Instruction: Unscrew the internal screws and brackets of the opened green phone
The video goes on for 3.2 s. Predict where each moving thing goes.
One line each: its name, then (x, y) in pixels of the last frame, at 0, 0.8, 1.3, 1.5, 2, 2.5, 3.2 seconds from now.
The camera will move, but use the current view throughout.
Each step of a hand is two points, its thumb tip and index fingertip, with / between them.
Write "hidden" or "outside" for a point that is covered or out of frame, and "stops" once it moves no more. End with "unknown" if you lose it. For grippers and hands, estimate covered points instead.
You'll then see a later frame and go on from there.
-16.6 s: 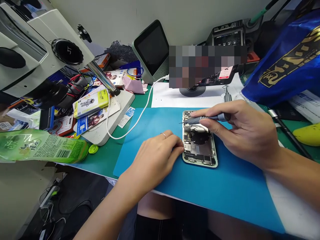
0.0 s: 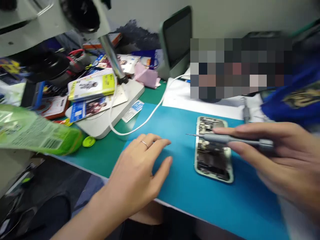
gray precision screwdriver: hidden (265, 124) (265, 125) (263, 126) (258, 126) stops
left hand: (170, 152)/(172, 141) (209, 132)/(214, 127) (215, 132)/(214, 133) (213, 133)/(214, 134) (210, 133)/(212, 134) stops

